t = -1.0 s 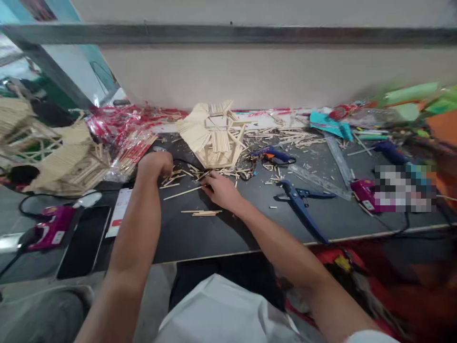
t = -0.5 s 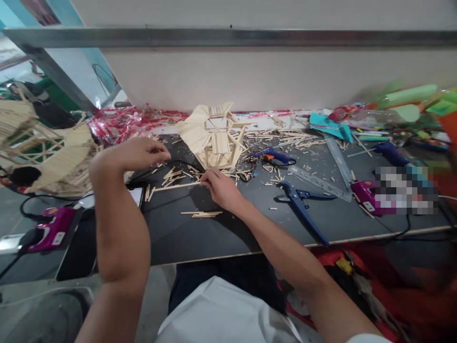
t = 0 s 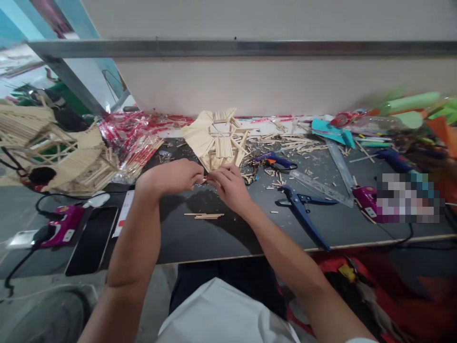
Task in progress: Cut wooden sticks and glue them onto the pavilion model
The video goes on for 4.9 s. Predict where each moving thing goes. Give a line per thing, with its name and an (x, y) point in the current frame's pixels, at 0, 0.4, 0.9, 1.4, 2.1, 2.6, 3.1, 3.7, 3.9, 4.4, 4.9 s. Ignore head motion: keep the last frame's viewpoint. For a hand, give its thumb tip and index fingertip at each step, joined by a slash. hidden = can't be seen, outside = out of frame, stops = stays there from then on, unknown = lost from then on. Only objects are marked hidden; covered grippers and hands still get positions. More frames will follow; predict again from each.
thin wooden stick: (197, 180) (212, 172) (213, 165) (211, 152) (212, 152) (211, 152) (212, 151) (213, 163) (218, 177) (225, 188) (224, 187)
left hand: (199, 179)/(197, 186) (212, 177)/(209, 185) (216, 169)/(218, 167) (217, 164)/(220, 168) (216, 163)/(218, 170) (218, 164)/(216, 167) (219, 160)/(216, 167) (217, 169)/(215, 176) (217, 187)/(214, 187) (222, 191)/(219, 194) (221, 190)/(220, 190)
right hand: (209, 180)/(207, 180) (234, 160)/(232, 155) (224, 133)/(219, 135) (218, 138)/(216, 140) (215, 139)/(215, 141) (215, 140)/(216, 141) (219, 140)/(216, 142) (224, 130)/(219, 137) (224, 168)/(219, 170) (231, 186)/(223, 188) (230, 186)/(225, 188)

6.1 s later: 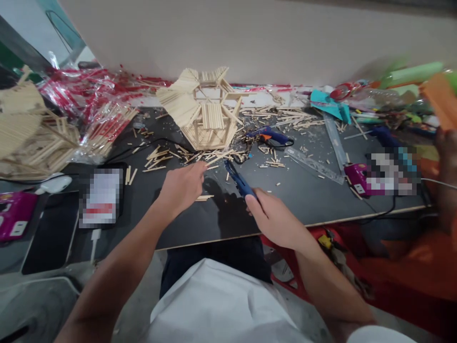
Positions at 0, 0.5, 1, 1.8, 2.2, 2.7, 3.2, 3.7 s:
blue cutting pliers: (244, 188) (227, 180) (226, 181) (222, 181) (222, 181) (223, 181) (222, 182) (234, 192)
thin wooden stick: (209, 168) (209, 168) (209, 167) (208, 168) (209, 168) (209, 168) (207, 168) (201, 173)
left hand: (195, 177)/(203, 176) (199, 176)/(205, 172) (198, 178)/(207, 167) (196, 180)/(204, 172) (198, 180)/(205, 172) (198, 179)/(205, 170) (197, 179)/(201, 175) (195, 177)/(194, 180)
right hand: (248, 195)/(251, 208) (228, 185)/(230, 198) (228, 184)/(232, 199) (225, 184)/(229, 199) (225, 184)/(230, 200) (224, 185)/(227, 202) (221, 186)/(227, 201) (230, 200)/(243, 196)

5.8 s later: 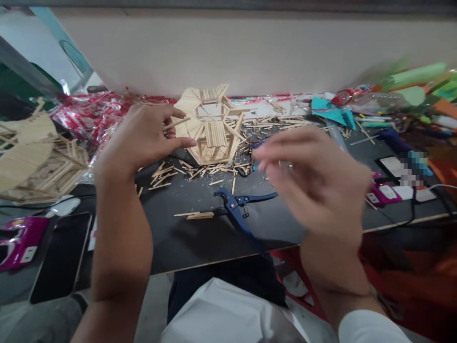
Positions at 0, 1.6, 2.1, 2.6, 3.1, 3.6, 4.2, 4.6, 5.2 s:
blue and orange glue gun: (261, 144) (236, 89) (230, 98) (227, 101) (227, 103) (226, 102) (228, 98) (228, 96) (230, 92)
thin wooden stick: (176, 124) (178, 124) (171, 120) (161, 114) (162, 122) (162, 122) (167, 124) (178, 128) (188, 133)
right hand: (273, 152)/(260, 142) (236, 111)/(240, 89) (232, 116)/(234, 99) (231, 118)/(228, 102) (231, 117)/(227, 104) (232, 114)/(225, 102) (235, 109)/(228, 95) (234, 107)/(228, 94) (230, 107)/(227, 84)

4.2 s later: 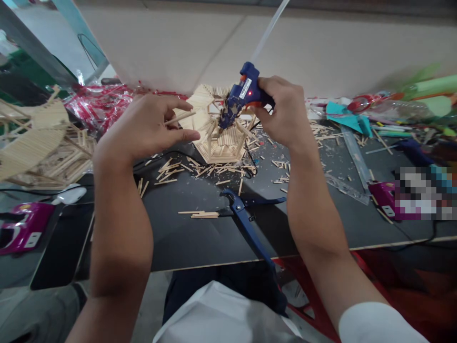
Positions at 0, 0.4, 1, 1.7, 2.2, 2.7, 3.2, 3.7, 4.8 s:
blue and orange glue gun: (243, 95) (244, 93) (246, 89) (249, 85) (269, 81) (300, 83) (293, 106) (294, 121) hidden
thin wooden stick: (179, 118) (189, 123) (199, 129) hidden hidden hidden hidden hidden (209, 131)
left hand: (199, 136)/(192, 111) (208, 140)/(201, 115) (214, 145)/(209, 122) (220, 145)/(216, 122) (220, 144)/(214, 122) (219, 145)/(215, 125) (218, 146)/(213, 123) (218, 145)/(213, 127) (217, 145)/(214, 127)
right hand: (249, 107)/(243, 91) (249, 105)/(243, 90) (245, 104)/(244, 80) (247, 99)/(247, 74) (271, 98)/(271, 88) (293, 104)/(300, 101) (292, 121)/(298, 126) (290, 134)/(295, 140) (220, 152)/(220, 136)

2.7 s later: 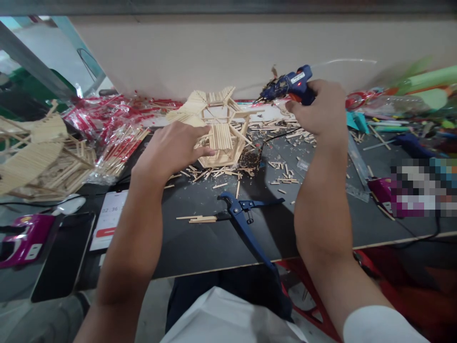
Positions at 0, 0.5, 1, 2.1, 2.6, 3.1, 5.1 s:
blue and orange glue gun: (289, 86) (286, 108) (288, 122) hidden (285, 149) hidden (279, 147)
thin wooden stick: hidden hidden hidden (203, 137) (200, 137) (192, 132) hidden
left hand: (213, 149)/(209, 130) (212, 151)/(207, 129) (212, 150)/(208, 133) (211, 150)/(208, 132) (208, 151)/(207, 132) (204, 144)/(200, 128) unknown
right hand: (285, 106)/(291, 103) (285, 122)/(292, 126) (285, 135)/(291, 140) (214, 157)/(214, 141) (210, 152)/(210, 153) (230, 133)/(232, 135) (277, 153)/(284, 149)

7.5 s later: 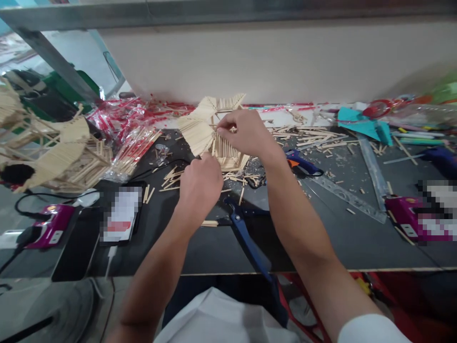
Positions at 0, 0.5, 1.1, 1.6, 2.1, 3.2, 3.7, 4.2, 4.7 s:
thin wooden stick: (210, 146) (210, 146) (208, 145) (207, 146) (208, 146) (233, 178) (231, 189) (229, 189) (224, 191)
left hand: (214, 159)/(212, 168) (213, 161)/(214, 167) (215, 160)/(213, 165) (215, 161)/(215, 164) (218, 161)/(215, 167) (221, 189)/(218, 194) (224, 193)/(221, 193) (223, 194)/(220, 194) (218, 189)/(217, 189)
right hand: (216, 130)/(216, 133) (214, 134)/(215, 136) (216, 133)/(217, 136) (214, 135)/(216, 136) (215, 135)/(216, 137) (251, 116)/(246, 121) (234, 189)/(235, 197) (233, 190)/(234, 197) (250, 186)/(252, 178)

